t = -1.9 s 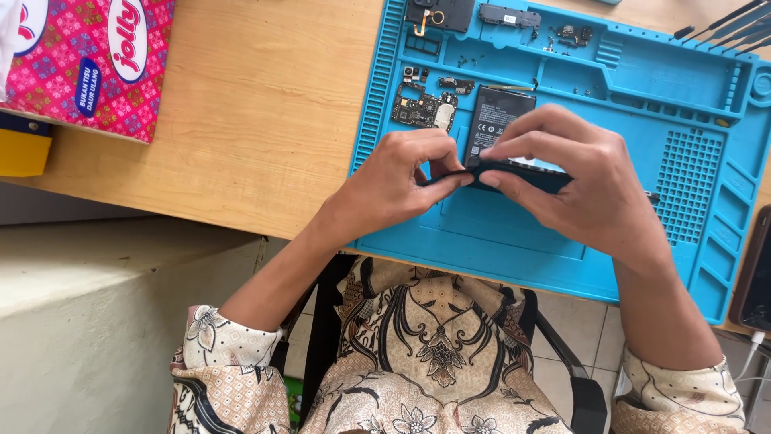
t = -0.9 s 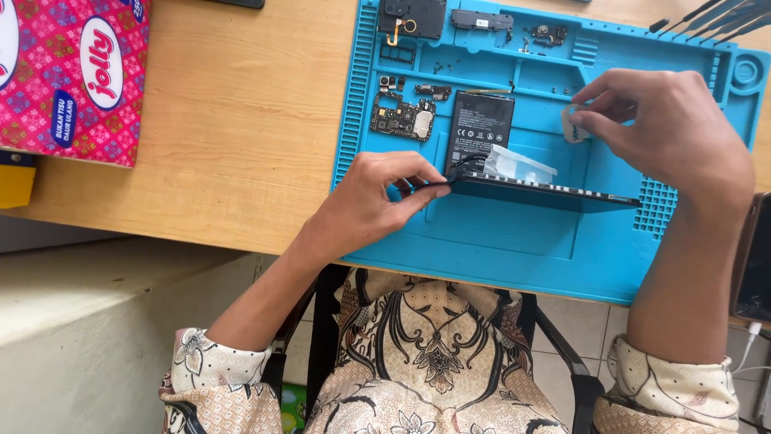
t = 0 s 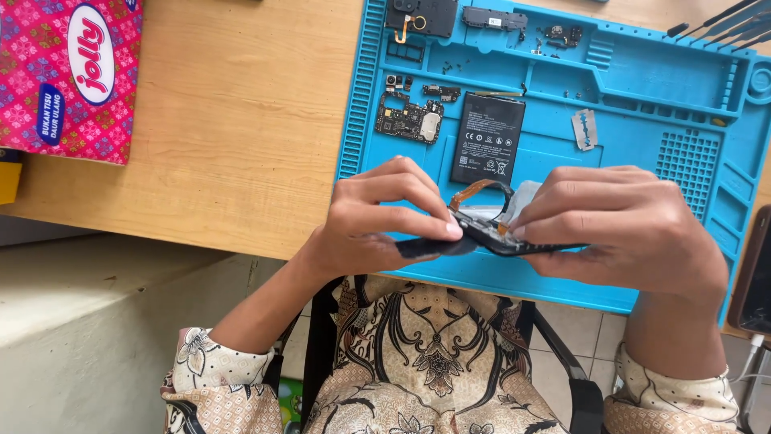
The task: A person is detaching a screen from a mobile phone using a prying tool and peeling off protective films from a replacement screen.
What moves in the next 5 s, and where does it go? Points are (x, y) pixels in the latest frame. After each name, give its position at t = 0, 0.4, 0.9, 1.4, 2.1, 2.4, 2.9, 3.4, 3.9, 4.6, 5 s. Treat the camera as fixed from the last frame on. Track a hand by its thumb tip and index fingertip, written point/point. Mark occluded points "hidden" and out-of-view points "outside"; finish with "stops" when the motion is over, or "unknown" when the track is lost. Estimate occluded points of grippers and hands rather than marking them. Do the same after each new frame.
black phone with screen: (530, 241) (530, 241) (477, 232) (474, 276) (460, 270) (464, 270) (464, 275) (460, 275) (466, 272) (526, 197) (459, 76)
thin black prying card: (431, 247) (435, 266) (521, 141) (553, 205) (516, 211) (508, 211) (503, 222) (503, 224) (483, 225) (710, 57) (621, 83)
left hand: (457, 248)/(458, 234) (453, 261)/(454, 242) (463, 234)/(461, 144) (440, 248)/(501, 216) (429, 226)/(501, 279) (444, 226)/(506, 283) (448, 235)/(504, 281) (441, 248)/(503, 251) (446, 238)/(503, 260) (356, 177)/(448, 146) (339, 87)/outside
right hand: (520, 254)/(525, 240) (525, 266)/(530, 252) (517, 239)/(552, 179) (533, 228)/(543, 217) (495, 230)/(520, 224) (487, 230)/(510, 225) (484, 240)/(508, 233) (508, 252)/(522, 240) (483, 245)/(505, 239) (643, 125)/(667, 108) (589, 107)/(590, 106)

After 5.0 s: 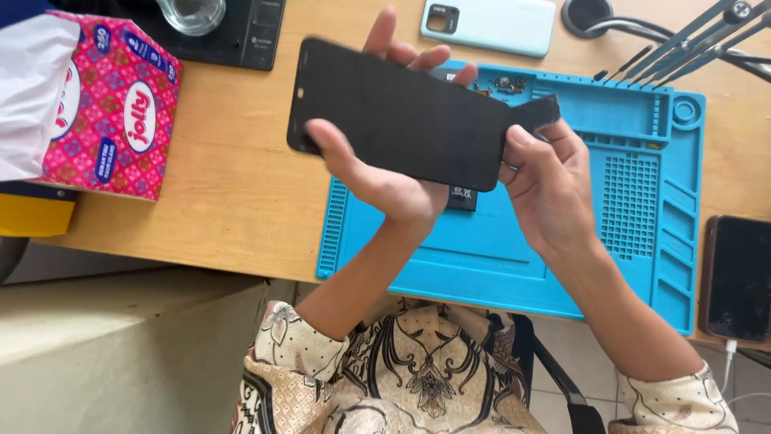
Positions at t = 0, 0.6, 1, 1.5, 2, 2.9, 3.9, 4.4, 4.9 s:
black phone with screen: (398, 115) (406, 84) (412, 78) (406, 76) (420, 93) (455, 108) (489, 130) (491, 137) (510, 146)
thin black prying card: (532, 116) (543, 119) (529, 118) (516, 134) (512, 127) (529, 121) (555, 104) (555, 101) (575, 88)
left hand: (310, 125)/(389, 24) (294, 78)/(411, 19) (308, 53)/(440, 29) (310, 33)/(427, 14) (337, 35)/(449, 22) (376, 47)/(453, 19) (426, 68)/(502, 51) (438, 61)/(509, 48) (461, 68)/(536, 63)
right hand: (512, 135)/(514, 134) (524, 119)/(514, 124) (512, 122)/(496, 134) (514, 146)/(525, 179) (503, 140)/(494, 162) (523, 134)/(515, 165) (542, 117)/(518, 101) (546, 110)/(519, 111) (568, 98)/(561, 145)

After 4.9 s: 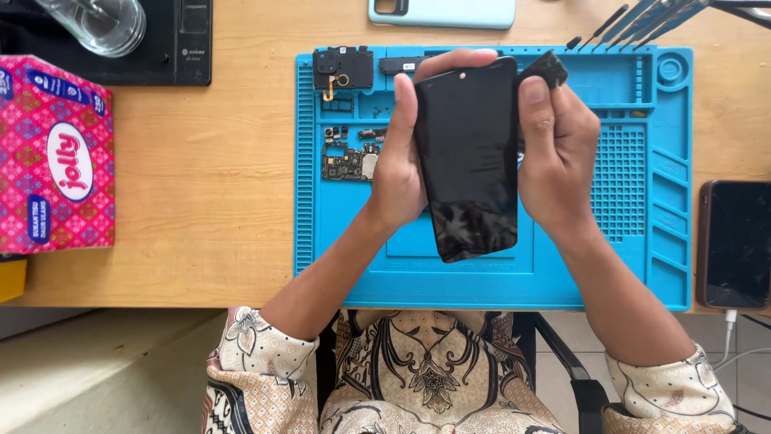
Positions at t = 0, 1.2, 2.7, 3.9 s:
black phone with screen: (470, 159) (457, 166) (452, 171) (453, 171)
thin black prying card: (542, 72) (534, 73) (533, 78) (534, 93)
left hand: (401, 78)/(488, 59) (396, 78)/(486, 71) (406, 84)/(510, 85) (419, 89)/(512, 97)
right hand: (535, 87)/(534, 137) (532, 93)/(518, 131) (543, 104)/(547, 97) (556, 91)/(559, 88)

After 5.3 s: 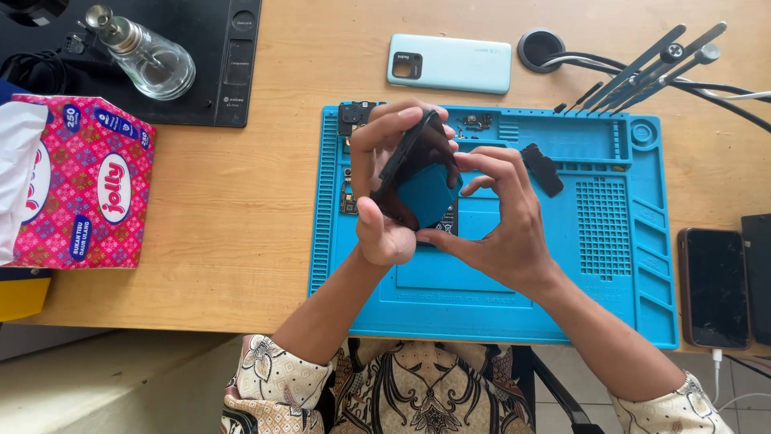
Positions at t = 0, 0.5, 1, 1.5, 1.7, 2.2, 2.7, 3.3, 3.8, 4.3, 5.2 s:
black phone with screen: (422, 171) (436, 177) (430, 171) (428, 163) (438, 158) (446, 159) (450, 158) (458, 192) (450, 211) (495, 153) (492, 122)
left hand: (358, 204)/(413, 123) (391, 207)/(439, 126) (372, 204)/(423, 117) (368, 162)/(413, 88) (374, 144)/(409, 77) (386, 141)/(416, 76) (441, 198)/(441, 87) (450, 267)/(462, 123) (400, 307)/(453, 162) (448, 180)/(501, 134) (423, 174)/(473, 100)
right hand: (417, 235)/(459, 159) (422, 238)/(476, 167) (425, 232)/(471, 154) (435, 228)/(469, 146) (455, 223)/(480, 148) (472, 218)/(480, 150) (458, 228)/(486, 126) (460, 239)/(500, 150) (454, 239)/(505, 170) (483, 181)/(490, 158) (565, 160)/(589, 138)

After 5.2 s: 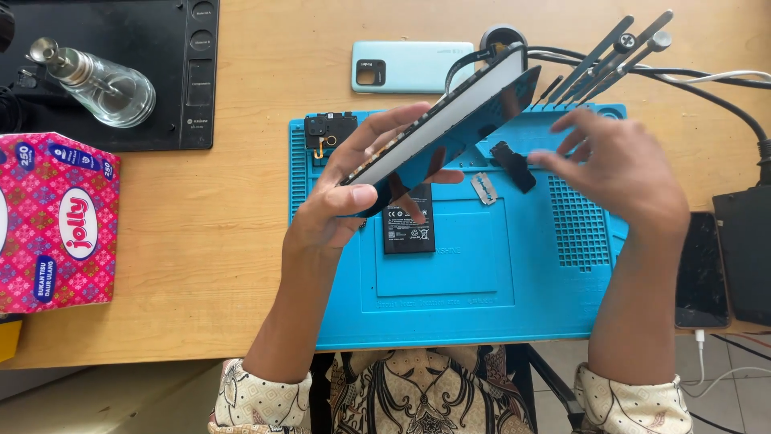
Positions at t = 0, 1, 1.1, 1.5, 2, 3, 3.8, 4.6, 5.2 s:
black phone with screen: (440, 133) (444, 319) (436, 332) (436, 348) (432, 350) (434, 356) (429, 352) (423, 304) (438, 318)
thin black prying card: (513, 166) (552, 168) (587, 176) (577, 318) (554, 346) (549, 375) (544, 348) (509, 213) (509, 213)
left hand: (372, 192)/(422, 110) (371, 363)/(414, 303) (365, 377)/(407, 323) (358, 404)/(410, 339) (360, 420)/(403, 344) (368, 418)/(406, 353) (378, 404)/(425, 344) (405, 381)/(412, 305) (426, 376)/(387, 284)
right hand: (531, 157)/(553, 133) (526, 178)/(518, 169) (555, 185)/(557, 166) (539, 318)/(553, 306) (517, 336)/(531, 319) (526, 361)/(528, 331) (582, 328)/(530, 310) (505, 300)/(504, 216) (431, 383)/(454, 282)

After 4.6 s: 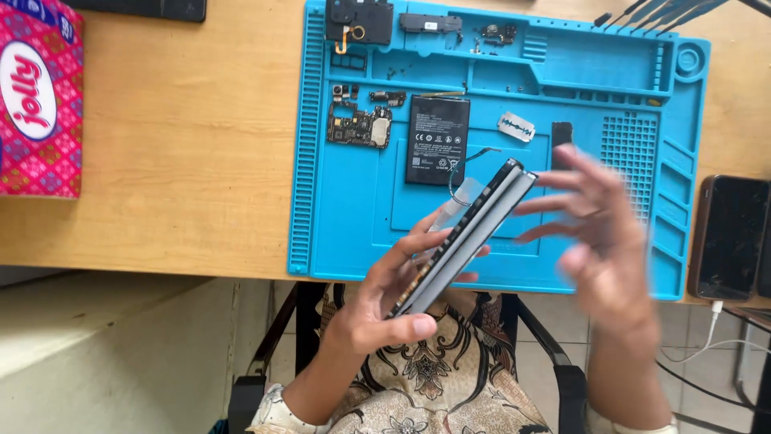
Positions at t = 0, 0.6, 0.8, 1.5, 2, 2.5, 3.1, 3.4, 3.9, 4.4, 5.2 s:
black phone with screen: (464, 241) (479, 258) (461, 261) (458, 265) (457, 262) (452, 260) (439, 257) (445, 272) (458, 276) (445, 271) (425, 273)
left hand: (432, 323)/(450, 240) (456, 321)/(428, 211) (454, 321)/(425, 188) (422, 301)/(418, 209) (424, 299)/(420, 210) (415, 310)/(411, 202) (415, 297)/(408, 201) (449, 304)/(431, 198) (463, 314)/(451, 217) (445, 311)/(432, 215) (441, 311)/(425, 214)
right hand: (564, 246)/(568, 151) (455, 328)/(508, 218) (457, 328)/(521, 218) (485, 323)/(528, 212) (453, 310)/(517, 203) (462, 293)/(525, 197) (462, 289)/(559, 184) (467, 288)/(560, 186) (467, 320)/(557, 184) (485, 277)/(559, 177) (572, 258)/(594, 212)

